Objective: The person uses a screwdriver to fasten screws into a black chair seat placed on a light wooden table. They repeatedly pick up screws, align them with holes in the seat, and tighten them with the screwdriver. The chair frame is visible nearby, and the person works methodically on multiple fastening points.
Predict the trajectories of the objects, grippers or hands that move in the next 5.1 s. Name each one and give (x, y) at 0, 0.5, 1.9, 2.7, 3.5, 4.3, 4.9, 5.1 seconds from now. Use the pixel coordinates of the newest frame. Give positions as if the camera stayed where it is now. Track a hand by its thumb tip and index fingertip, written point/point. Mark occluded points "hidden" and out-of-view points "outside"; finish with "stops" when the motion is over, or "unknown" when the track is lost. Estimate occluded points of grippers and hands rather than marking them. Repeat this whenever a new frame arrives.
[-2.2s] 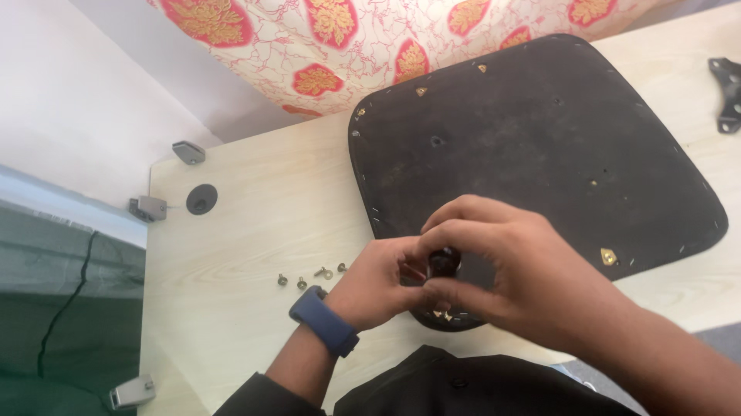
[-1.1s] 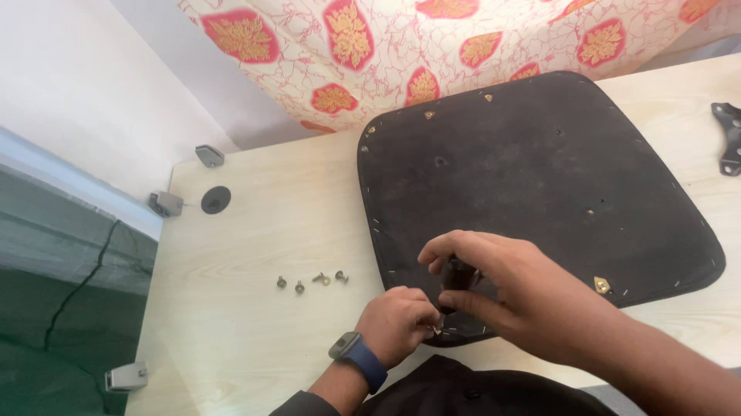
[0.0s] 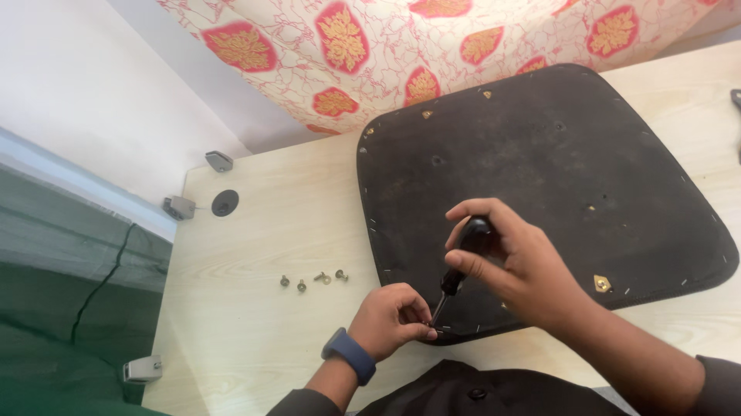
black-handled screwdriver: (461, 266) (441, 276) (406, 284) (412, 275) (407, 281) (428, 272) (432, 283) (436, 298)
long metal screw: (431, 327) (425, 321) hidden (407, 319) (403, 320) hidden hidden hidden
left hand: (434, 333)/(424, 323) (424, 323)/(422, 318) (429, 322)/(429, 309) (419, 304)/(428, 279) (417, 320)/(432, 288) (436, 323)/(425, 305) (431, 315)/(434, 282) (432, 319)/(438, 297)
right hand: (453, 256)/(456, 219) (424, 297)/(422, 249) (421, 297)/(385, 262) (419, 282)/(386, 262) (416, 297)/(377, 271) (413, 295)/(398, 264) (442, 295)/(399, 265) (459, 297)/(405, 286)

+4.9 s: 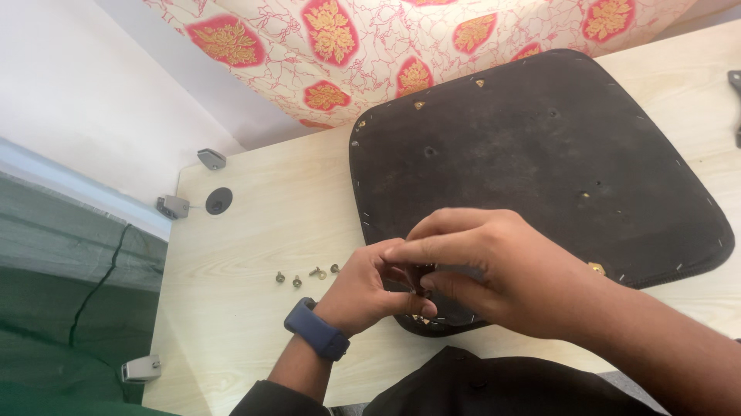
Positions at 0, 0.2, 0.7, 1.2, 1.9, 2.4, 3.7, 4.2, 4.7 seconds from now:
black-handled screwdriver: (423, 275) (425, 290) (460, 281) (503, 267) (467, 259) (453, 254) (418, 270) (408, 271) (400, 285)
long metal screw: hidden hidden hidden (405, 305) (420, 314) (422, 314) (427, 317) (423, 317) hidden
left hand: (425, 308)/(428, 274) (425, 312)/(431, 290) (429, 314)/(444, 276) (405, 318)/(411, 307) (418, 316)/(422, 314) (435, 329)/(413, 314) (422, 318)/(422, 312) (424, 320)/(421, 317) (428, 324)/(423, 317)
right hand: (433, 288)/(389, 257) (449, 289)/(393, 279) (455, 289)/(439, 266) (495, 275)/(490, 249) (464, 274)/(459, 240) (457, 262)/(448, 233) (413, 284)/(400, 245) (402, 283)/(388, 245) (400, 302)/(364, 274)

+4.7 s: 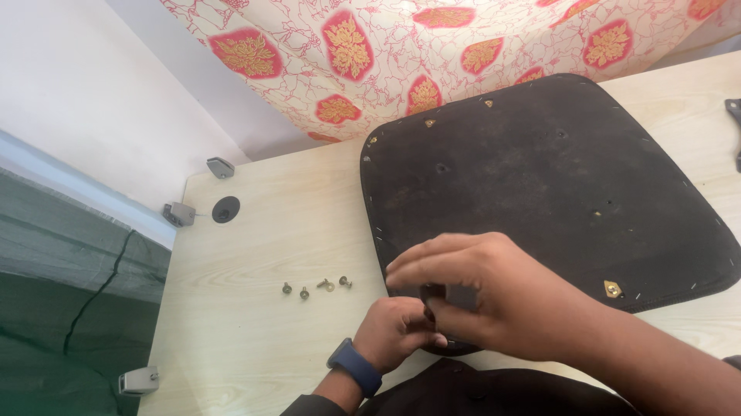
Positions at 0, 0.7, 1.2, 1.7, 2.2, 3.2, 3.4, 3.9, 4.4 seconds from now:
black-handled screwdriver: (432, 297) (435, 293) (429, 292) (428, 293) (421, 293) (424, 281) (425, 291) (424, 285) (465, 250)
long metal screw: hidden hidden hidden hidden hidden hidden hidden (436, 336) (421, 308)
left hand: (442, 339)/(437, 331) (442, 339)/(435, 326) (442, 336)/(440, 323) (444, 340)/(437, 328) (448, 341)/(438, 334) (445, 340)/(436, 333) (444, 341)/(435, 330) (439, 348)/(440, 335) (433, 316)/(421, 309)
right hand: (431, 313)/(395, 286) (417, 303)/(385, 266) (425, 303)/(390, 265) (432, 311)/(409, 282) (420, 315)/(396, 268) (416, 294)/(398, 249) (426, 294)/(400, 266) (420, 304)/(395, 261) (464, 253)/(459, 210)

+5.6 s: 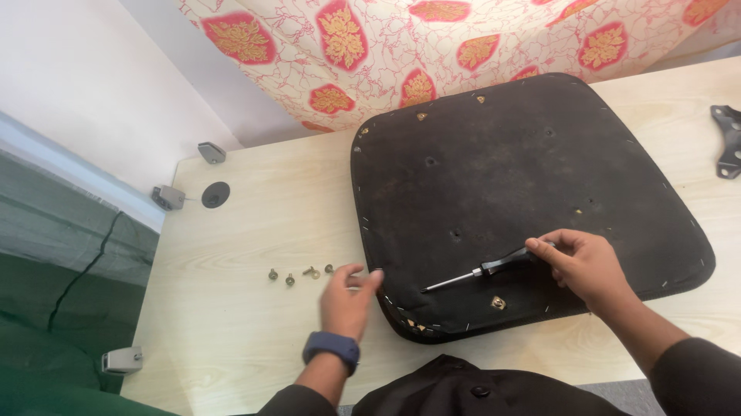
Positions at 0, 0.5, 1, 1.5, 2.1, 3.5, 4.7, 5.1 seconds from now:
black-handled screwdriver: (498, 266) (505, 261) (492, 267) (518, 247) (490, 265) (479, 249) (483, 252) (488, 257)
black chair seat: (521, 207) (526, 211) (515, 211) (516, 208) (507, 215) stops
left hand: (380, 277)/(359, 268) (426, 316)/(361, 256) (404, 307)/(349, 244) (404, 302)/(370, 245) (475, 313)/(471, 306) (474, 314)/(465, 300) (482, 323)/(464, 307) (470, 318)/(460, 305)
right hand: (532, 246)/(535, 251) (551, 240)/(548, 251) (537, 248)/(535, 256) (547, 224)/(554, 224) (474, 285)/(487, 256) (452, 257)/(471, 240) (469, 275)/(467, 249) (463, 275)/(491, 260)

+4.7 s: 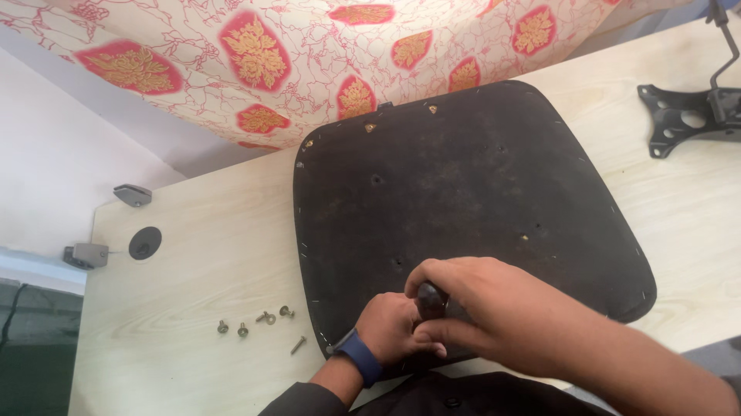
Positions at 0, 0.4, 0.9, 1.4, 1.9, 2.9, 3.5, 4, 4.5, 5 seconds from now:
black-handled screwdriver: (431, 304) (437, 304) (426, 320) (433, 311) (416, 314) (413, 332) (415, 318) (411, 304) (401, 322) (415, 301)
left hand: (448, 352)/(429, 334) (435, 347)/(424, 334) (422, 320)/(424, 313) (419, 304)/(416, 298) (415, 345)/(422, 334) (422, 343)/(422, 336) (420, 340)/(423, 332) (419, 335)/(421, 329) (418, 343)/(421, 334) (422, 346)/(425, 333)
right hand: (416, 336)/(414, 300) (413, 330)/(441, 306) (419, 354)/(410, 318) (427, 340)/(413, 302) (435, 327)/(387, 295) (411, 358)/(376, 322) (406, 344)/(385, 310) (404, 331)/(382, 293) (415, 329)/(383, 319) (414, 322)/(398, 287)

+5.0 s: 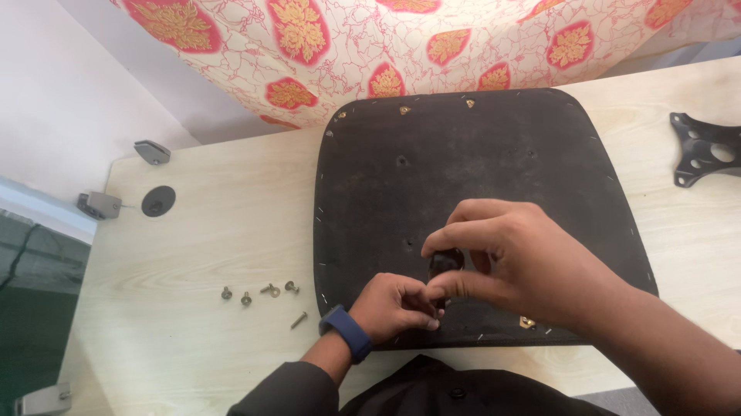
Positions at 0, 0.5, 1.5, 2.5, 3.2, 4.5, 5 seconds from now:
black-handled screwdriver: (443, 269) (439, 288) (431, 278) (432, 290) (438, 273) (435, 279) (433, 285)
left hand: (435, 323)/(439, 311) (436, 324)/(434, 317) (433, 321)/(433, 312) (431, 324)/(431, 310) (434, 320)/(434, 310) (425, 319)/(440, 298) (429, 305)/(441, 289)
right hand: (442, 288)/(426, 256) (430, 310)/(395, 271) (443, 301)/(409, 264) (433, 317)/(411, 284) (439, 293)/(409, 255) (444, 297)/(408, 271) (447, 293)/(407, 271)

